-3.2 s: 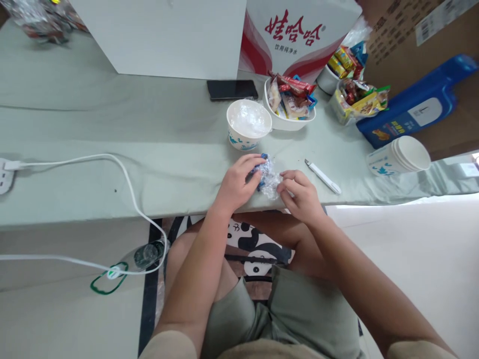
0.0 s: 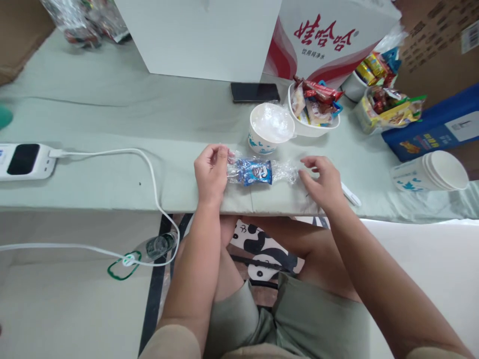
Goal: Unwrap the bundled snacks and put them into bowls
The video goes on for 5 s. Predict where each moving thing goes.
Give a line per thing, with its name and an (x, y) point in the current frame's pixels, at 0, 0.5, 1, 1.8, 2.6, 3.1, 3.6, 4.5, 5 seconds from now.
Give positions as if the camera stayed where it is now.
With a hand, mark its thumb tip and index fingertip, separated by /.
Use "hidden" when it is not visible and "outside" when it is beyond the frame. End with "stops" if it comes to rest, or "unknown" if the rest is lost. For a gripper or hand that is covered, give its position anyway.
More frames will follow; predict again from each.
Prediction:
blue snack packets: (256, 172) (269, 157) (272, 167) (274, 180) (265, 186) (286, 182) (337, 175) (318, 103) (310, 113)
clear plastic wrap: (262, 171) (267, 157) (278, 173) (264, 188) (254, 181) (262, 176) (284, 182) stops
left hand: (226, 143)/(229, 153) (216, 139)/(222, 150) (233, 157)/(236, 173) (250, 180)/(249, 156) (248, 151)/(245, 166) (255, 148)/(249, 162) (263, 154)/(254, 167) stops
right hand: (298, 171)/(295, 164) (314, 160)/(313, 162) (323, 181)/(313, 172) (282, 191)/(282, 173) (269, 198)/(259, 174) (274, 191)/(285, 176) (346, 168)/(325, 160) (316, 116)/(319, 92) (315, 122)/(308, 117)

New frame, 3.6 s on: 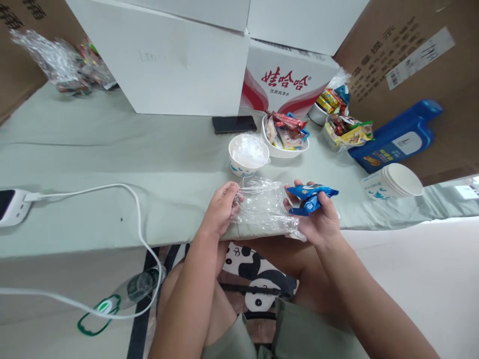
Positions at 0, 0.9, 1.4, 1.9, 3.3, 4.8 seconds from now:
blue snack packets: (309, 197) (289, 133) (284, 141) (290, 139) stops
clear plastic wrap: (264, 207) (262, 207) (265, 207) (266, 205) (262, 211) (286, 213)
left hand: (243, 182)/(238, 194) (240, 182)/(236, 195) (241, 181)/(236, 194) (241, 181)/(236, 195) (229, 187)/(226, 196) (275, 245)/(278, 234)
right hand: (317, 190)/(300, 183) (289, 143)/(289, 124) (290, 147)/(284, 144) (295, 139)/(302, 133) (302, 193)/(292, 200) (318, 221)/(324, 204)

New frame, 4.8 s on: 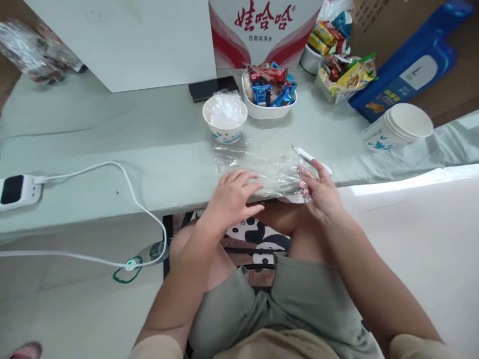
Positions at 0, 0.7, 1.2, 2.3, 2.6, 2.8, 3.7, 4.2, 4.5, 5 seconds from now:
clear plastic wrap: (266, 173) (264, 186) (265, 189) (271, 178) (274, 184) (270, 183) (273, 185) (269, 181) (279, 182) (277, 181)
left hand: (255, 203)/(258, 193) (239, 191)/(242, 194) (233, 212)/(238, 193) (237, 201)/(247, 170) (249, 181)/(253, 167) (240, 163)/(241, 158) (244, 165)/(244, 169) (228, 151)/(228, 158) (250, 204)/(249, 193) (241, 191)/(238, 191)
right hand: (300, 177)/(310, 161) (299, 205)/(292, 198) (305, 194)/(295, 199) (315, 188)/(307, 200) (314, 189)/(311, 207) (312, 188)/(314, 206) (313, 186)/(315, 206) (313, 187)/(316, 206) (325, 185)/(322, 202) (318, 185)/(318, 200)

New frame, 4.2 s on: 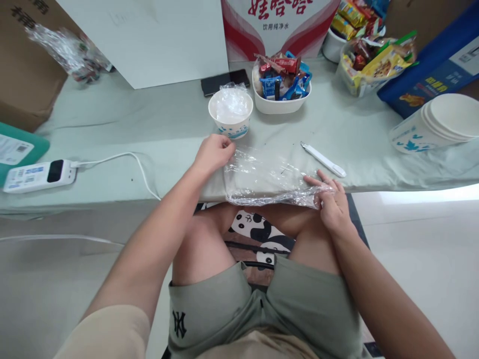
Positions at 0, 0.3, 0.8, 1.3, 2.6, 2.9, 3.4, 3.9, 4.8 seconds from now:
clear plastic wrap: (271, 179) (280, 181) (278, 179) (271, 183) (271, 185) (269, 183) (266, 184) (260, 193) (289, 203)
left hand: (230, 147)/(231, 154) (248, 201)/(248, 190) (238, 188)/(236, 187) (235, 172)/(228, 176) (234, 167)/(225, 168) (223, 162)/(219, 170) (215, 161)/(213, 167) (207, 165)/(206, 167) (278, 207)/(273, 189)
right hand: (319, 190)/(321, 210) (332, 188)/(327, 206) (325, 187)/(323, 204) (315, 185)/(318, 181) (323, 177)/(318, 187) (321, 181)/(324, 182) (298, 199)/(296, 193) (285, 194)/(269, 194) (307, 226)/(328, 194)

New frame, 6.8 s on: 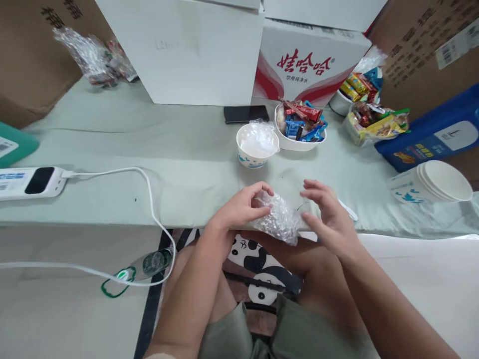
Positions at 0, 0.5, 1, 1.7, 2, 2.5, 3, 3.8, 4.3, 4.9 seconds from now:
clear plastic wrap: (280, 216) (258, 138) (250, 147) (249, 135) stops
white plastic snack bowl: (300, 130) (300, 130) (300, 130) (300, 130) (300, 130) (300, 130) (300, 130) (300, 130) (296, 127) (329, 148)
paper bowl with blue print: (256, 146) (256, 146) (256, 146) (256, 146) (256, 146) (256, 146) (256, 146) (249, 149) (244, 143) (244, 143)
left hand: (277, 212)/(274, 197) (226, 175)/(229, 171) (212, 173)/(219, 172) (220, 173)/(226, 172) (228, 171)/(233, 171) (226, 165)/(234, 167) (214, 165)/(227, 169) (222, 169)/(230, 169) (219, 169)/(228, 170) (223, 169)/(231, 169)
right hand: (297, 216)/(289, 203) (273, 127)/(270, 121) (254, 154)/(248, 153) (313, 148)/(311, 145) (345, 146)/(351, 139) (352, 131)/(363, 135) (315, 148)/(316, 140) (256, 164)/(255, 155) (291, 149)/(292, 138) (326, 166)/(330, 169)

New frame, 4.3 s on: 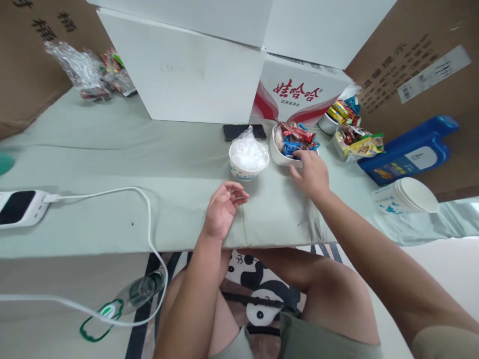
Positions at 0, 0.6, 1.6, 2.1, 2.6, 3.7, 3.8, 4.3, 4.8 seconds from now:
white plastic snack bowl: (293, 146) (323, 165) (358, 180) (358, 185) stops
white utility knife: (330, 213) (330, 213) (330, 213) (323, 210) (281, 189) hidden hidden (286, 191) (286, 191)
plastic-wrapped brown snack bundle: hidden hidden hidden (115, 97) (115, 97) (101, 106) (110, 115) (197, 199) (236, 204)
left hand: (231, 192)/(238, 191) (235, 192)/(241, 190) (242, 188)/(241, 190) (241, 189)/(237, 191) (213, 186)/(214, 192) (134, 200)/(141, 192) (130, 202)/(139, 193) (175, 199)/(171, 188) (243, 218)/(244, 199)
right hand: (291, 167)/(291, 157) (322, 183)/(325, 184) (360, 201)/(363, 197) (326, 217)/(321, 213) (275, 197)/(272, 191) (121, 132)/(119, 114) (128, 140)/(130, 122) (228, 222)/(230, 197) (247, 229)/(237, 211)

